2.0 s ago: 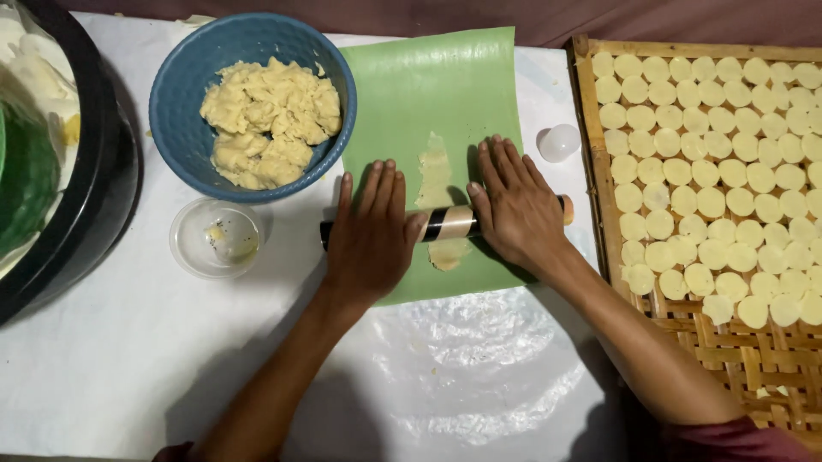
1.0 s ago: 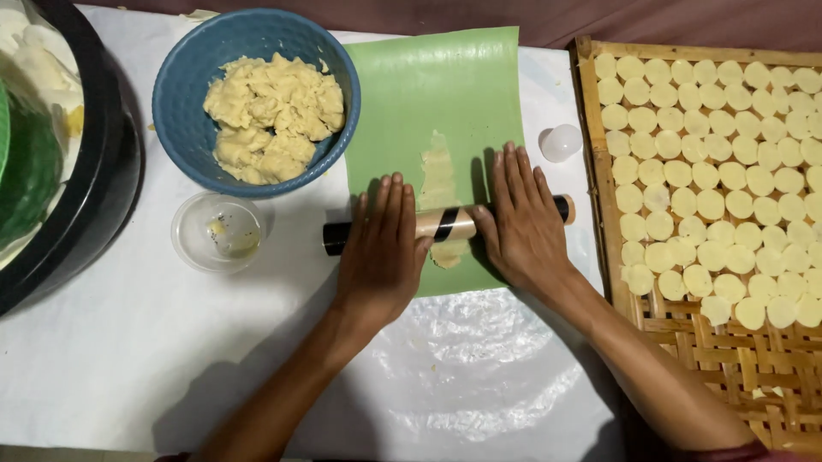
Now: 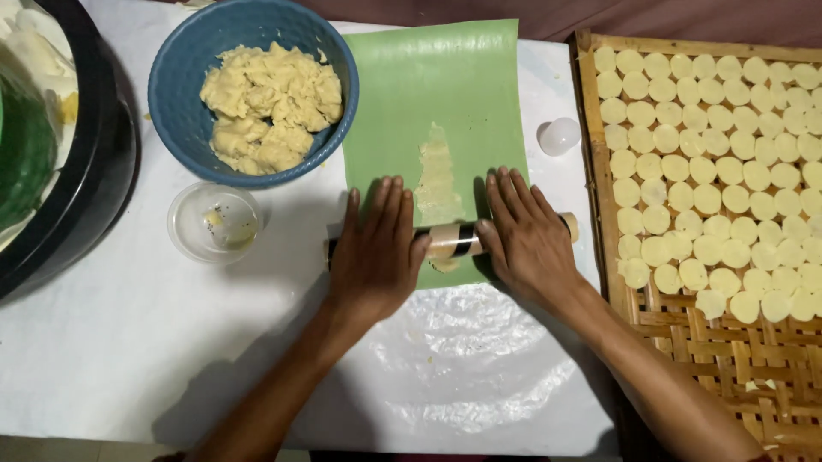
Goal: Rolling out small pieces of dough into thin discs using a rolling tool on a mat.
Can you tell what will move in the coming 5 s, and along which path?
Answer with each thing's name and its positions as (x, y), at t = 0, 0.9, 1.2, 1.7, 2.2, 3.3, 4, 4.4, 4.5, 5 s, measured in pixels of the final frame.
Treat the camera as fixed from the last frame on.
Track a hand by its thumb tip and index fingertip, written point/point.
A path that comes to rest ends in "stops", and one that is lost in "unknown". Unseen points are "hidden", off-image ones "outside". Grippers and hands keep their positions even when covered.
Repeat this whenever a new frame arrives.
black-striped rolling pin: (451, 240) (454, 245) (456, 266) (455, 257) (455, 265) (453, 254) (463, 290) (462, 264) (460, 255) (457, 236)
thin flattened dough strip: (439, 196) (439, 199) (440, 202) (442, 205) (440, 204) (439, 205) (445, 208) (443, 213) (442, 213) (440, 207)
left hand: (433, 238)/(411, 193) (416, 268)/(429, 223) (414, 280)/(431, 245) (435, 259)/(421, 213) (436, 288)/(424, 235) (422, 224)/(395, 177) (407, 312)/(420, 271) (418, 287)/(411, 254) (417, 270)/(409, 238) (426, 260)/(403, 221)
right hand: (476, 225)/(488, 178) (479, 266)/(476, 217) (480, 282)/(474, 243) (479, 247)/(475, 203) (479, 271)/(489, 216) (481, 220)/(489, 184) (496, 305)/(499, 263) (498, 272)/(501, 236) (491, 275)/(493, 248) (451, 300)/(451, 292)

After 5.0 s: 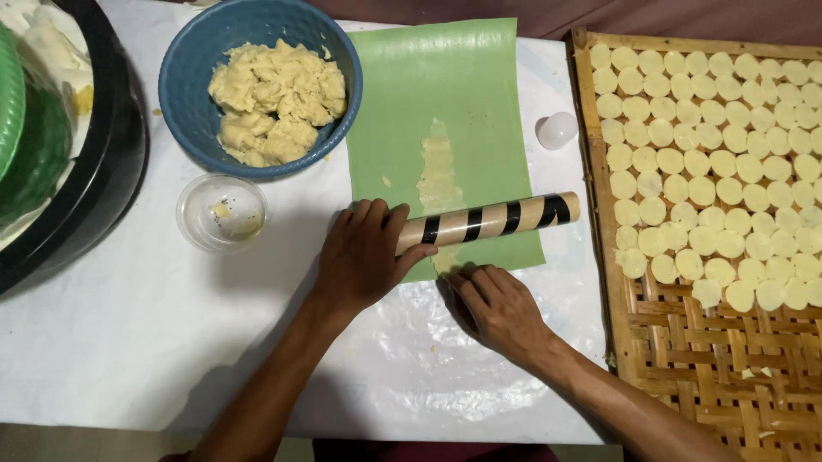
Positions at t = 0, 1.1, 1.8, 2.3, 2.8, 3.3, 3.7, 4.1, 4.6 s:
black-striped rolling pin: (457, 226) (465, 244) (459, 226) (463, 244) (459, 226) (464, 246) (466, 264) (461, 244) (465, 260)
left hand: (427, 250)/(403, 212) (428, 272)/(431, 229) (425, 218)/(414, 177) (433, 265)/(428, 218) (429, 197)/(405, 149) (440, 247)/(422, 202) (417, 290)/(431, 251) (443, 248)/(422, 202) (436, 291)/(432, 247)
right hand: (453, 289)/(452, 281) (509, 240)/(514, 229) (482, 180)/(491, 134) (491, 236)/(500, 184) (483, 194)/(503, 140) (490, 225)/(499, 175) (505, 275)/(503, 231) (494, 230)/(493, 183) (500, 268)/(499, 222)

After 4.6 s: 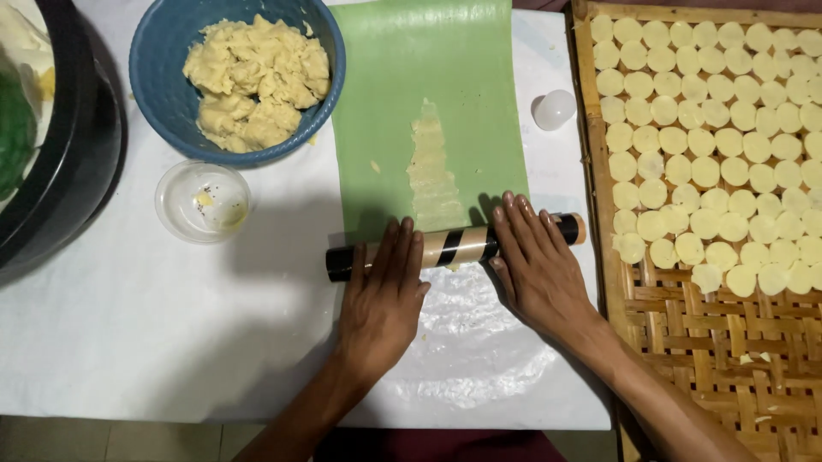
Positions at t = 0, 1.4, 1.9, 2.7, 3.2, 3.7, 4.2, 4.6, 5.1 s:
black-striped rolling pin: (456, 246) (453, 221) (456, 255) (434, 237) (426, 246) (343, 240) (328, 244) (349, 220) (384, 253)
green leaf mat: (429, 130) (429, 130) (429, 130) (429, 130) (429, 130) (429, 130) (429, 130) (431, 133) (463, 186)
thin flattened dough strip: (434, 182) (434, 181) (433, 183) (432, 185) (432, 185) (432, 185) (432, 185) (441, 192) (480, 260)
left hand: (427, 278)/(421, 233) (422, 192)/(400, 143) (429, 268)/(419, 222) (397, 296)/(402, 271) (408, 297)/(419, 284) (387, 299)/(363, 291) (359, 308)/(330, 286) (361, 287)/(341, 270) (383, 322)/(370, 298)
right hand: (492, 255)/(491, 207) (473, 207)/(485, 156) (498, 278)/(492, 237) (567, 285)/(563, 259) (434, 281)/(449, 236) (462, 238)/(468, 223) (417, 248)/(418, 207) (524, 211)/(533, 202) (561, 270)/(559, 277)

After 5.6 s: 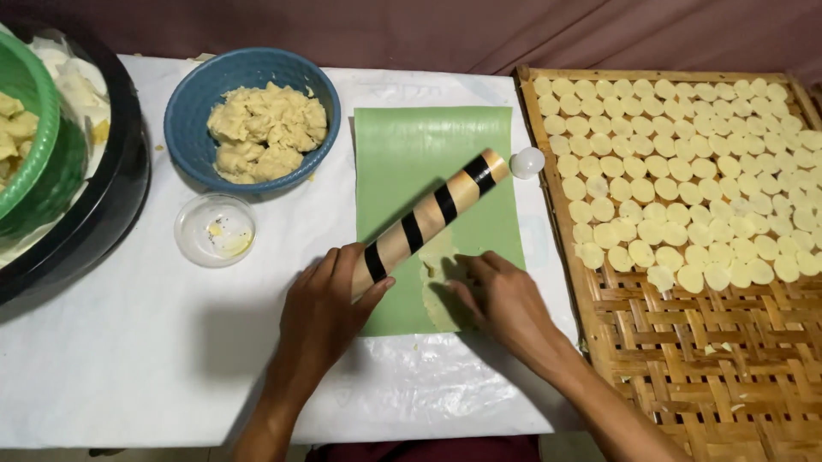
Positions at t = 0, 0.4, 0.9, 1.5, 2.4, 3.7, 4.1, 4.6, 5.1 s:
black-striped rolling pin: (399, 241) (368, 244) (409, 266) (411, 264) (415, 252) (425, 292) (400, 257) (355, 240) (350, 239)
green leaf mat: (438, 218) (438, 218) (438, 218) (438, 218) (438, 218) (438, 218) (438, 213) (438, 175) (438, 175)
thin flattened dough strip: (439, 263) (439, 263) (439, 263) (412, 234) (428, 255) (421, 235) (433, 261) (403, 221) (403, 221)
left hand: (389, 283)/(364, 249) (368, 290)/(342, 267) (386, 296)/(392, 251) (405, 265)/(391, 230) (410, 243)/(387, 201) (416, 308)/(401, 259) (378, 284)/(367, 245) (342, 265)/(331, 232) (343, 260)/(330, 227)
right hand: (458, 289)/(464, 265) (423, 281)/(421, 274) (462, 268)/(455, 259) (443, 238)/(449, 203) (437, 228)/(451, 185) (451, 320)/(466, 259) (487, 341)/(487, 328) (459, 262)/(446, 252) (313, 111)/(315, 114)

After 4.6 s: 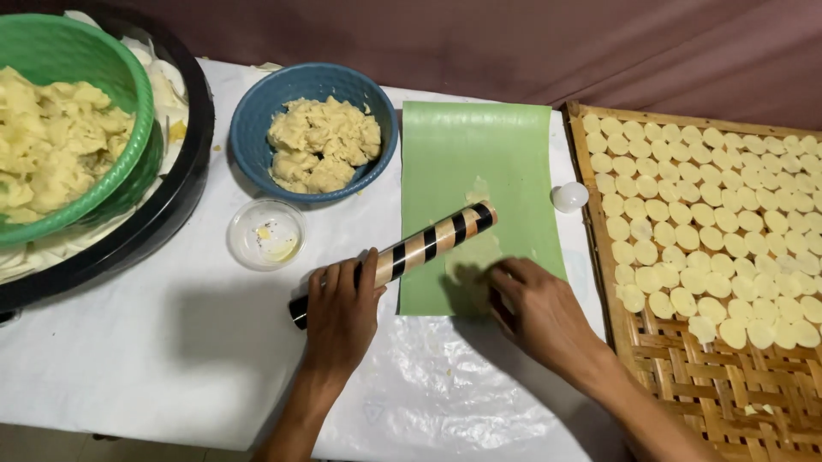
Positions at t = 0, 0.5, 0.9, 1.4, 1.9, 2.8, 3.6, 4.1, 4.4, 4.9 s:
black-striped rolling pin: (396, 261) (391, 259) (390, 259) (389, 258) (395, 255) (397, 254) (387, 253) (401, 241) (416, 227) (452, 258)
small lump of dough: hidden hidden hidden hidden hidden hidden (444, 183) (450, 268) (455, 264) (454, 282)
left hand: (379, 284)/(373, 251) (381, 279)/(374, 246) (380, 281)/(373, 247) (379, 278)/(373, 246) (382, 275)/(373, 247) (383, 274)/(375, 244) (382, 275)/(371, 243) (390, 271)/(373, 238) (403, 262)/(381, 225) (431, 283)/(424, 244)
right hand: (497, 293)/(485, 281) (359, 128)/(361, 131) (365, 129)/(368, 138) (361, 140)/(361, 146) (338, 156)/(348, 162) (346, 151)/(344, 146) (447, 200)/(456, 180) (461, 302)/(453, 269) (458, 278)/(459, 261) (457, 310)/(453, 282)

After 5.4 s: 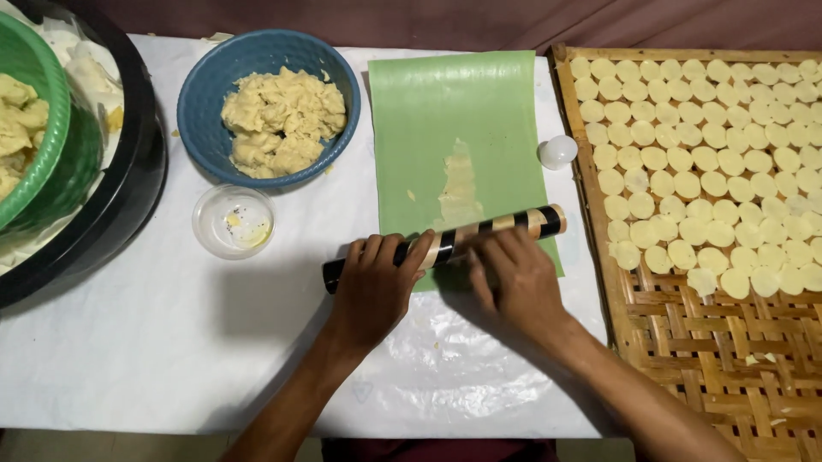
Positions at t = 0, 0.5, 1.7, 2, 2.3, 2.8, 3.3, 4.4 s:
black-striped rolling pin: (444, 246) (441, 253) (447, 256) (450, 264) (446, 263) (442, 255) (442, 231) (442, 218)
thin flattened dough strip: (461, 207) (448, 200) (451, 203) (450, 205) (445, 202) (444, 211) (451, 211) (459, 240)
left hand: (420, 275)/(432, 232) (416, 275)/(428, 240) (417, 276)/(427, 236) (420, 287)/(426, 251) (424, 278)/(416, 237) (421, 253)/(410, 209) (419, 201)/(402, 172) (423, 190)/(402, 154)
right hand: (460, 258)/(464, 247) (456, 242)/(471, 194) (460, 234)/(472, 188) (459, 247)/(471, 201) (456, 231)/(464, 194) (453, 214)/(459, 169) (447, 169)/(464, 138) (455, 146)/(469, 120)

